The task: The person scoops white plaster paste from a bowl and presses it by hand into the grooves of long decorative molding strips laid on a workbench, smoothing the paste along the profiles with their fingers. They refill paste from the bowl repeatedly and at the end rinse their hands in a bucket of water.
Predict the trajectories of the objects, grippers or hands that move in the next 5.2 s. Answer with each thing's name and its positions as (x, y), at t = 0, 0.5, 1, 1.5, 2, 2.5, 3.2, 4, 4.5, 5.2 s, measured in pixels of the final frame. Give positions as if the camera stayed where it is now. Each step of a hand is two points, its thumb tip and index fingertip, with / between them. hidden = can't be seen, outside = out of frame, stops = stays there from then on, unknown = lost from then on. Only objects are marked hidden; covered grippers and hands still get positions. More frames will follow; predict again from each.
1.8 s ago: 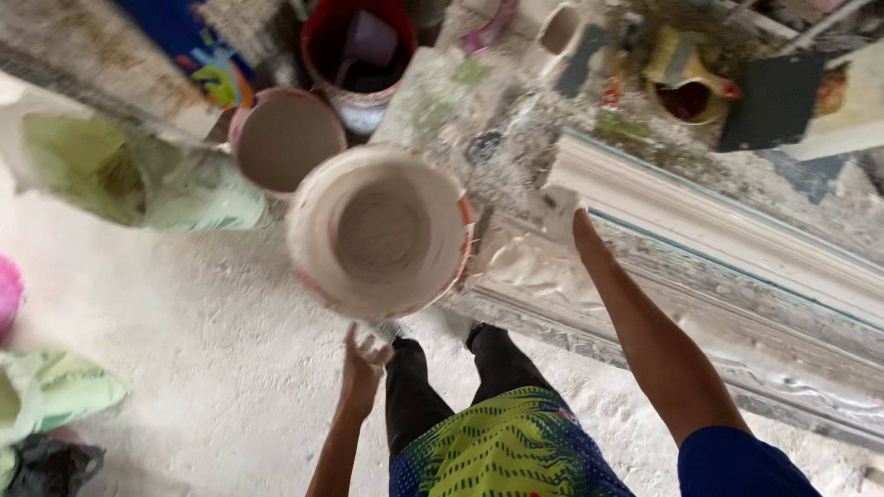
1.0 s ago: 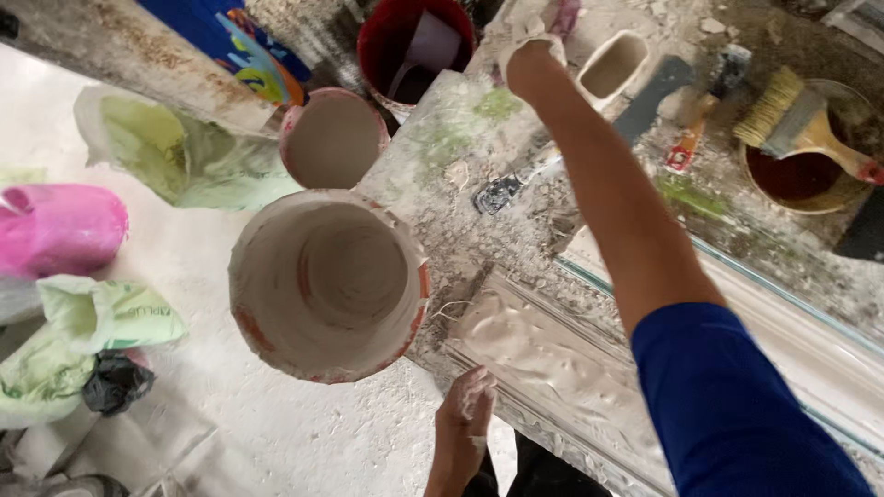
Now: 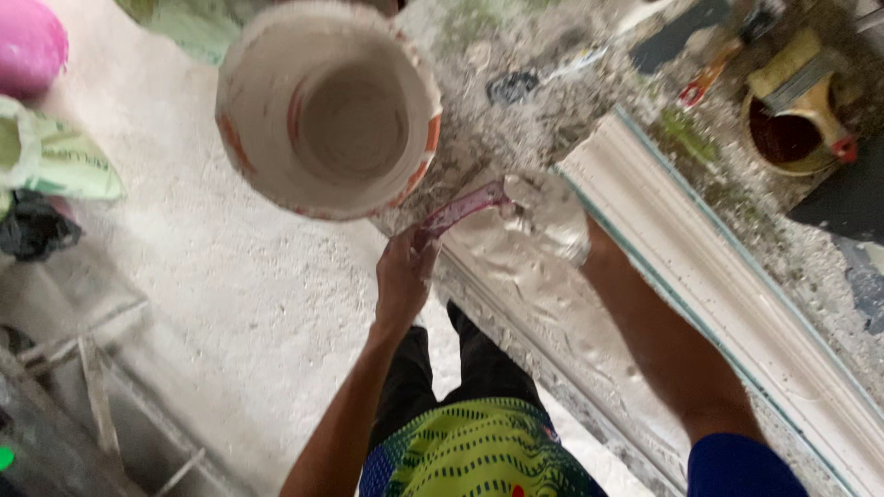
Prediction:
curved pink plastic scraper: (464, 207) (458, 193) (458, 198) (514, 253) (616, 341) (705, 442) outside outside outside outside
left hand: (431, 245)/(412, 222) (426, 229)/(419, 213) (427, 235)/(424, 221) (485, 285)/(482, 274) (592, 378)/(589, 367) (691, 484)/(686, 471) outside outside outside outside
right hand: (510, 196)/(500, 179) (496, 168)/(487, 151) (501, 171)/(494, 158) (562, 232)/(549, 222) (655, 322)/(651, 310) (741, 425)/(736, 413) outside outside outside outside

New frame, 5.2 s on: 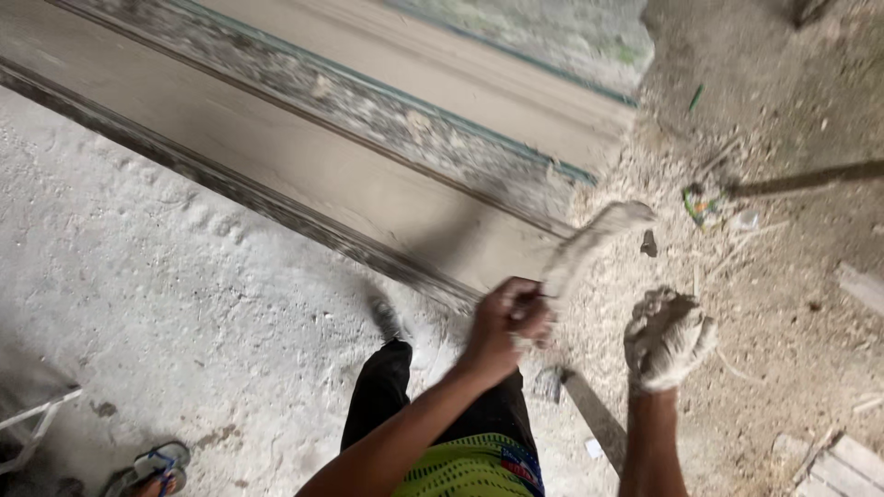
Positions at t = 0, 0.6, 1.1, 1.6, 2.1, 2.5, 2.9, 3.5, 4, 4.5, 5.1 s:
curved pink plastic scraper: (586, 242) (160, 95) (139, 83) (73, 29) (9, 77) outside outside outside outside outside outside
left hand: (545, 305)/(546, 301) (135, 160)/(148, 155) (122, 122)/(139, 127) (61, 89)/(76, 88) outside/(5, 126) outside outside outside outside outside outside
right hand: (703, 315)/(680, 299) (312, 78)/(314, 86) (184, 42)/(172, 53) (260, 136)/(269, 128) (255, 156)/(259, 100) (38, 60)/(73, 4) outside outside outside outside outside

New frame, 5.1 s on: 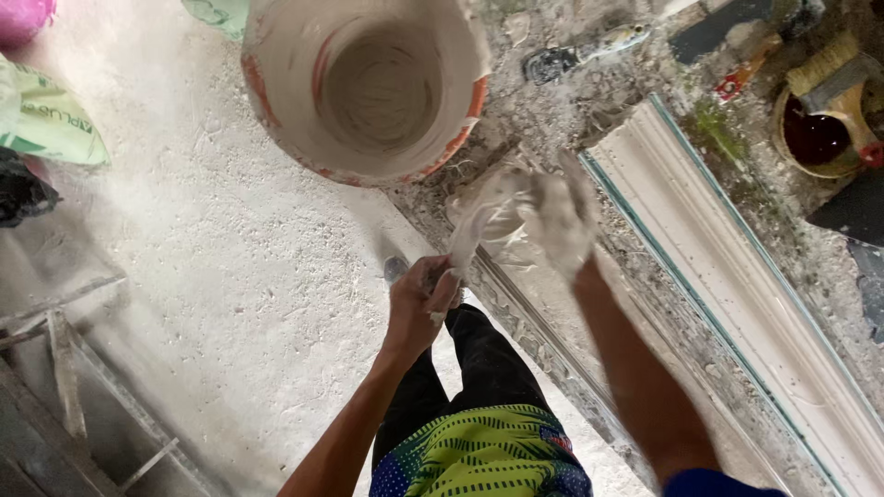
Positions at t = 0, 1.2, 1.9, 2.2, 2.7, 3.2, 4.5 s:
curved pink plastic scraper: (472, 225) (475, 171) (469, 175) (475, 173) (488, 182) (512, 214) (602, 319)
left hand: (452, 272)/(454, 261) (432, 219)/(430, 202) (427, 225)/(422, 208) (432, 223)/(428, 208) (445, 220)/(444, 206) (467, 246)/(475, 234) (570, 356)/(568, 344)
right hand: (544, 184)/(537, 178) (528, 182)/(529, 192) (533, 176)/(529, 183) (532, 119)/(524, 122) (528, 160)/(520, 150) (552, 193)/(549, 181) (630, 300)/(628, 285)

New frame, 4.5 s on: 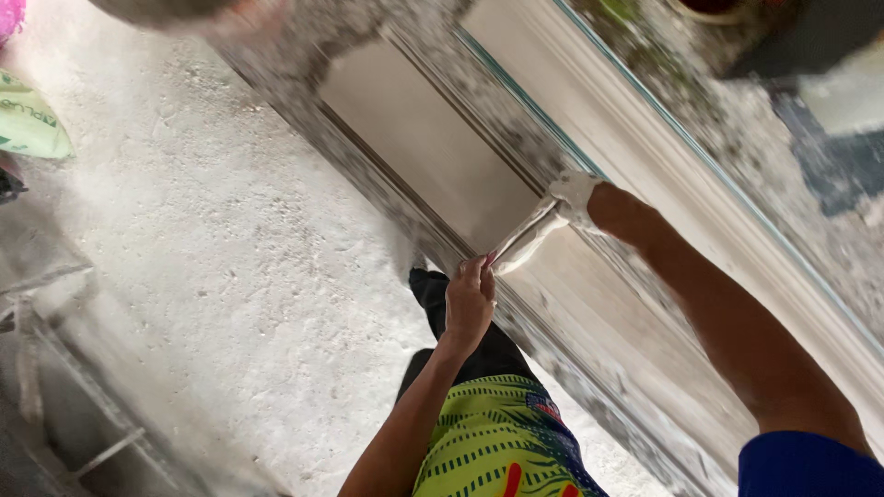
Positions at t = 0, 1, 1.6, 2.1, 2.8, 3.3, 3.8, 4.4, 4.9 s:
curved pink plastic scraper: (525, 232) (710, 425) outside outside outside outside outside outside (583, 367)
left hand: (488, 270)/(485, 256) (693, 472)/(685, 456) outside outside outside outside outside outside (573, 435)/(561, 416)
right hand: (557, 213)/(555, 199) (736, 397)/(733, 390) outside outside outside outside outside (674, 406)/(733, 387) (616, 316)/(645, 280)

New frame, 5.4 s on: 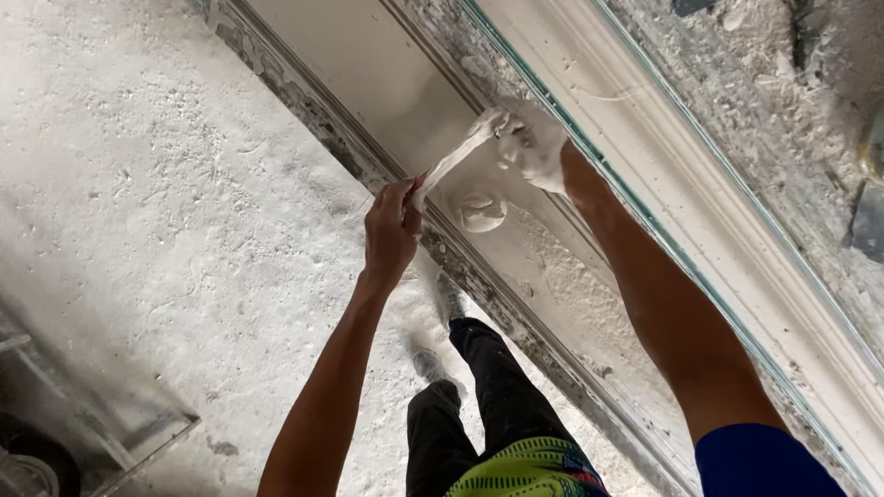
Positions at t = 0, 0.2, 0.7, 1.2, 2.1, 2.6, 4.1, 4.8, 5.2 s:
curved pink plastic scraper: (454, 157) (449, 152) (491, 198) (620, 321) outside outside (536, 480) (284, 223) (362, 144)
left hand: (416, 199)/(414, 182) (412, 187)/(409, 172) (453, 234)/(452, 225) (590, 364)/(586, 351) outside outside outside (307, 302)/(305, 285) (346, 213)/(354, 194)
right hand: (500, 142)/(501, 115) (492, 126)/(487, 110) (540, 183)/(538, 176) (660, 304)/(654, 294) outside outside (689, 459)/(728, 436) (407, 76)/(405, 52) (473, 88)/(446, 79)

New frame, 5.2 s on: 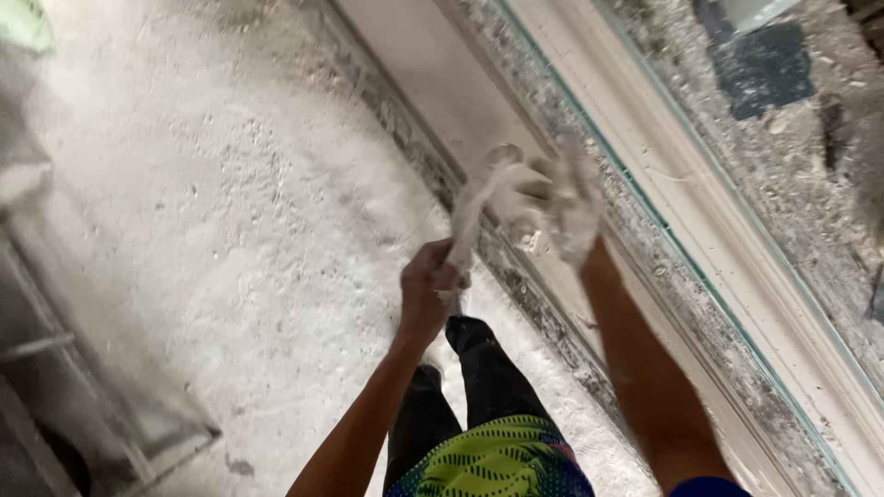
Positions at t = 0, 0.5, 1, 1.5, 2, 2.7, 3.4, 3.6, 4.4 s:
curved pink plastic scraper: (472, 204) (495, 127) (438, 157) (366, 150) (324, 52) (367, 67) (407, 118) (468, 141) (467, 45)
left hand: (453, 259)/(457, 243) (474, 204)/(480, 187) (421, 213)/(426, 195) (371, 222)/(371, 205) (314, 121)/(322, 118) (330, 128)/(343, 126) (368, 181)/(376, 173) (421, 191)/(431, 178) (421, 114)/(420, 94)
right hand: (574, 171)/(550, 161) (502, 198)/(489, 184) (540, 223)/(561, 192) (483, 208)/(504, 176) (441, 14)/(423, 30) (436, 156)/(458, 130) (594, 324)/(630, 308) (579, 215)/(589, 183) (454, 76)/(510, 33)

